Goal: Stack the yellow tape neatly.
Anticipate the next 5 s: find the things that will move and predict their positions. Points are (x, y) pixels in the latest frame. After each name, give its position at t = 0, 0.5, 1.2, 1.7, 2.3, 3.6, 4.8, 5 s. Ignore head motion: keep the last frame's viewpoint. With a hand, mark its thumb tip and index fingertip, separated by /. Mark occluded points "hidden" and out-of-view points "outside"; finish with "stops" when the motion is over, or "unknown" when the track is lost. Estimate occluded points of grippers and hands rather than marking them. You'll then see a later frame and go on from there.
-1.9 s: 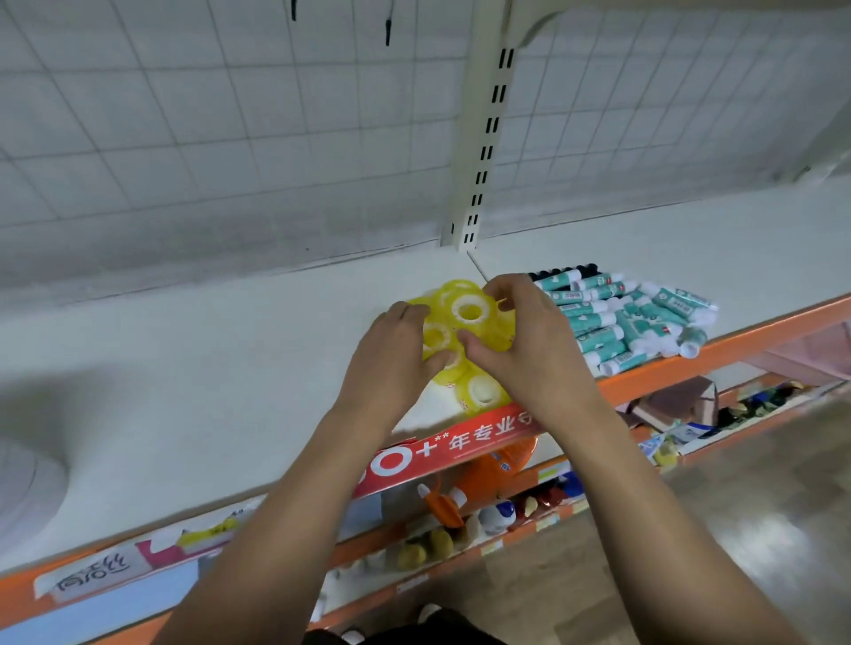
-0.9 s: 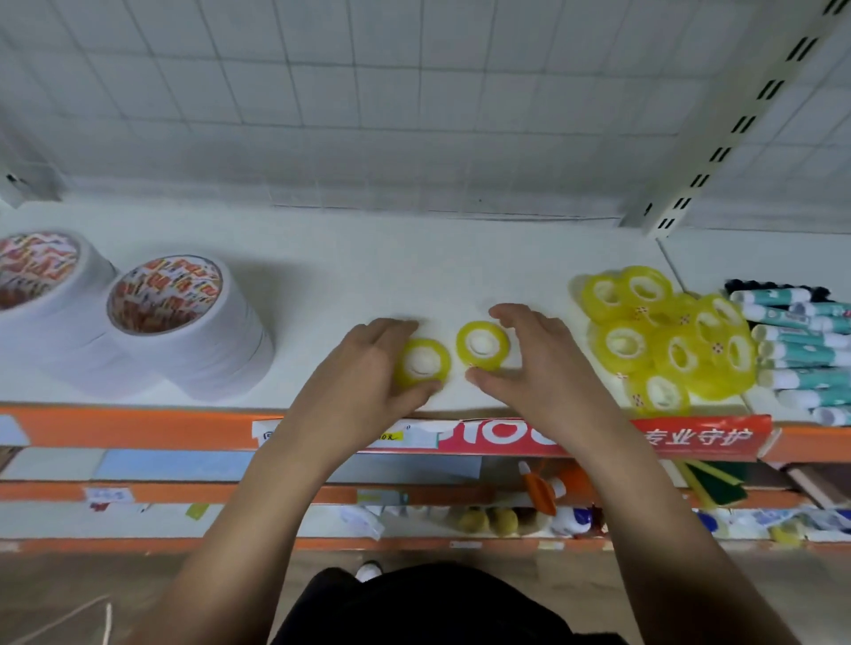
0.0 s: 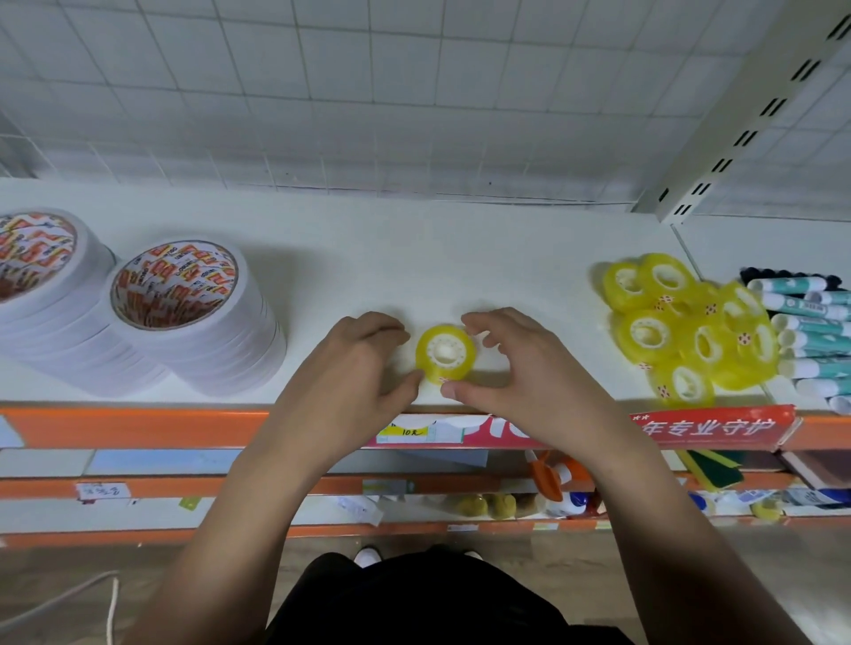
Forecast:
yellow tape roll: (648, 334) (648, 334) (648, 334) hidden hidden (478, 313) (432, 349) (433, 350)
yellow tape roll: (761, 342) (761, 342) (761, 342) (761, 342) (772, 347) (555, 301) (433, 334) (433, 335)
left hand: (416, 372)/(404, 335) (426, 380)/(414, 347) (394, 376)/(383, 339) (613, 324)/(603, 308) (720, 353)/(708, 315) (494, 343)/(475, 282) (421, 380)/(400, 320) (428, 381)/(408, 327)
right hand: (443, 386)/(457, 317) (447, 384)/(460, 348) (445, 383)/(453, 324) (631, 344)/(635, 329) (752, 357)/(779, 321) (541, 326)/(558, 271) (421, 368)/(429, 297) (435, 371)/(447, 301)

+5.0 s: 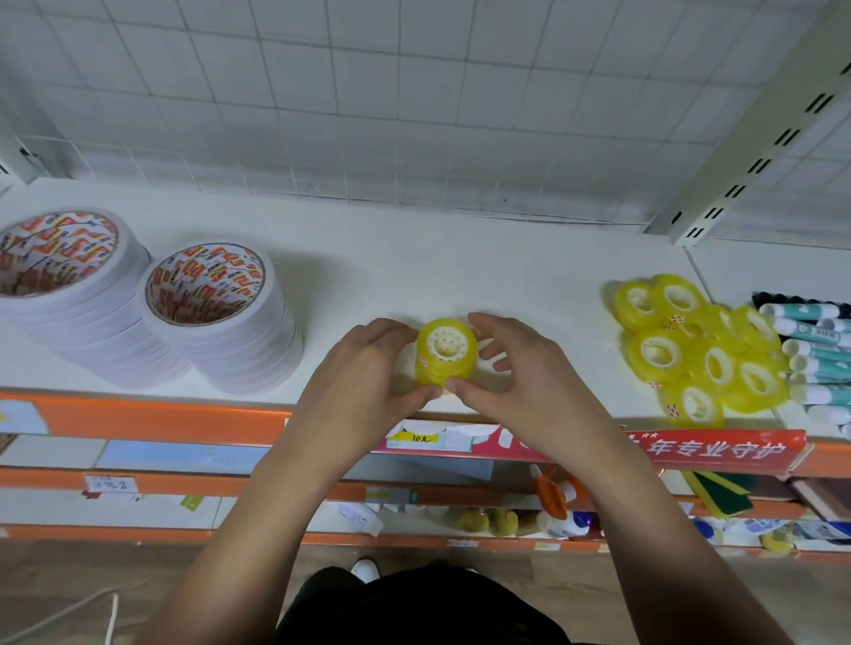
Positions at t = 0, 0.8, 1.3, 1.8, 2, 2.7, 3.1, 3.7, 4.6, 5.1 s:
yellow tape roll: (447, 344) (448, 351) (444, 345) (435, 334) (436, 327) (415, 323) (415, 323) (415, 323) hidden hidden
yellow tape roll: (677, 297) (677, 297) (677, 297) (677, 297) (677, 297) (677, 297) (677, 297) (683, 299) (456, 309) (430, 313)
yellow tape roll: (715, 366) (715, 366) (715, 366) (715, 366) (715, 366) (715, 366) (716, 368) (749, 355) (528, 308) (471, 297)
left hand: (440, 389)/(422, 335) (437, 382)/(425, 350) (434, 384)/(419, 355) (428, 375)/(406, 337) (425, 366)/(409, 336) (567, 328)/(554, 298) (666, 359)/(652, 322) (699, 324)/(677, 287) (475, 339)/(452, 277) (452, 337)/(433, 276)
right hand: (447, 379)/(462, 311) (449, 391)/(449, 346) (445, 387)/(457, 360) (442, 374)/(455, 325) (441, 367)/(448, 340) (594, 352)/(598, 328) (686, 384)/(718, 335) (728, 366)/(747, 320) (514, 327)/(529, 268) (455, 318)/(471, 261)

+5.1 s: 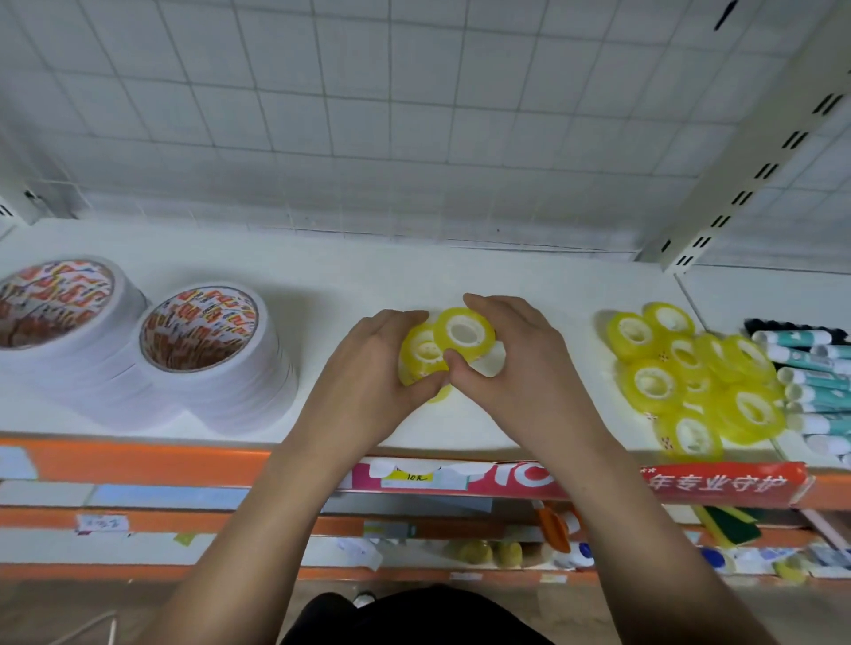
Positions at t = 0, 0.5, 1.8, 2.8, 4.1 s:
yellow tape roll: (464, 332) (431, 342) (430, 345) stops
left hand: (445, 373)/(426, 311) (430, 386)/(417, 329) (429, 388)/(417, 365) (423, 391)/(426, 354) (429, 387)/(412, 355)
right hand: (448, 354)/(463, 297) (414, 377)/(432, 306) (434, 390)/(437, 371) (433, 400)/(435, 363) (414, 389)/(421, 353)

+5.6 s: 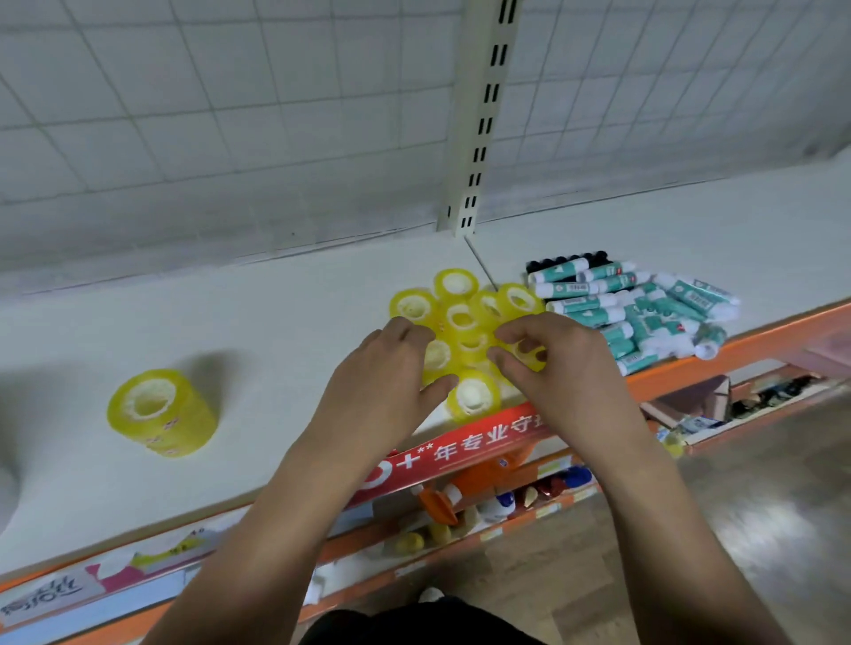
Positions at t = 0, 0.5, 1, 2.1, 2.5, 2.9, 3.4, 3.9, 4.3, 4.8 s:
yellow tape roll: (435, 356) (430, 342) (440, 335) (119, 391) (107, 404) (111, 403) hidden hidden hidden hidden
yellow tape roll: (520, 302) (519, 303) (511, 300) (207, 347) (150, 370) (147, 374) (142, 383) (136, 389) (151, 382) (154, 381)
left hand: (457, 372)/(435, 331) (452, 353)/(433, 306) (458, 346)/(444, 300) (171, 401)/(128, 324) (167, 430)/(102, 343) (153, 431)/(125, 377) (158, 424)/(131, 383) (147, 438)/(129, 391) (164, 450)/(137, 394) (176, 444)/(153, 424)
right hand: (491, 354)/(497, 337) (507, 313)/(510, 288) (501, 324)/(502, 281) (188, 376)/(187, 326) (127, 405)/(129, 346) (129, 433)/(156, 339) (129, 431)/(156, 337) (151, 430)/(149, 376) (169, 449)/(179, 397) (176, 436)/(184, 432)

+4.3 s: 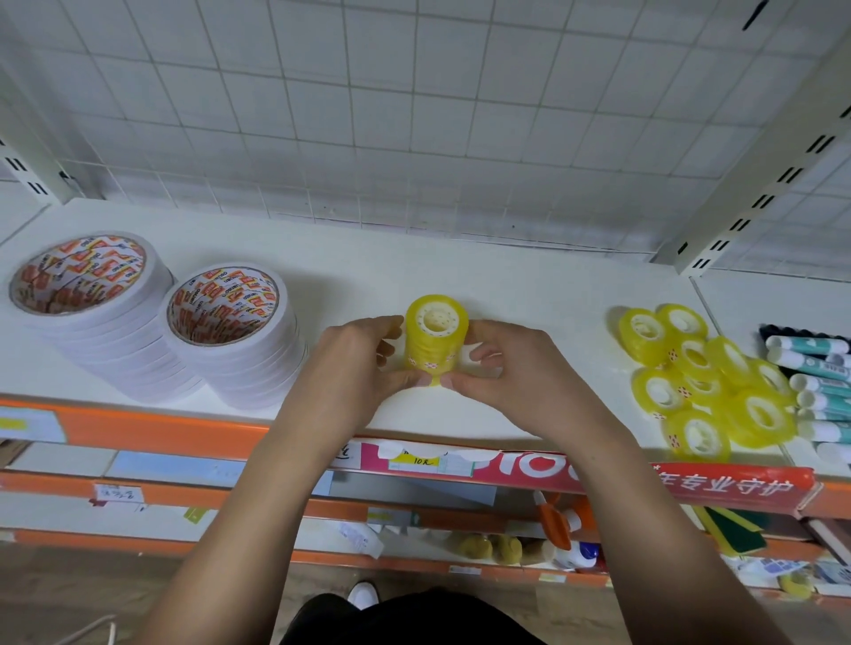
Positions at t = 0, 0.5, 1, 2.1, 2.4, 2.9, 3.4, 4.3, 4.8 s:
yellow tape roll: (644, 331) (644, 331) (644, 331) (644, 331) (644, 331) (644, 331) (648, 330) (538, 347) (567, 386)
yellow tape roll: (729, 359) (729, 359) (729, 359) (729, 359) (729, 359) (729, 359) (735, 362) (600, 372) hidden
left hand: (434, 377)/(416, 324) (435, 376)/(422, 353) (430, 376)/(412, 347) (433, 363)/(419, 311) (399, 345)/(386, 316) (640, 379)/(637, 352) (683, 370)/(676, 341) (566, 370)/(541, 307) (583, 414)/(575, 346)
right hand: (441, 378)/(447, 338) (436, 369)/(437, 368) (434, 376)/(441, 362) (434, 360)/(440, 325) (465, 370)/(473, 331) (661, 384)/(663, 372) (716, 372)/(736, 342) (587, 396)/(596, 330) (632, 385)/(630, 357)

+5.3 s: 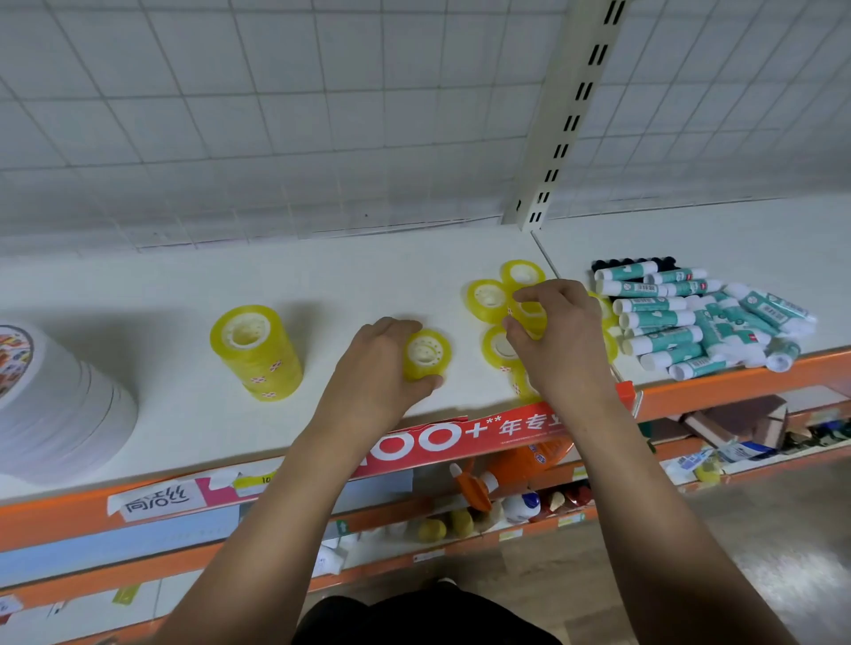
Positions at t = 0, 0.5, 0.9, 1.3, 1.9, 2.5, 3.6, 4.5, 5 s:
yellow tape roll: (529, 309) (529, 308) (525, 310) (414, 345) (416, 353) (405, 354) stops
left hand: (440, 377)/(419, 321) (439, 386)/(411, 334) (428, 392)/(394, 311) (410, 391)/(381, 320) (410, 389)/(386, 334) (405, 382)/(394, 344) (398, 384)/(385, 335) (387, 350)/(376, 316) (518, 392)/(549, 352)
right hand: (510, 321)/(516, 299) (508, 319)/(517, 295) (505, 317)/(516, 293) (400, 368)/(404, 314) (418, 385)/(429, 332) (404, 390)/(421, 360) (406, 395)/(410, 339) (455, 358)/(460, 325) (585, 347)/(583, 344)

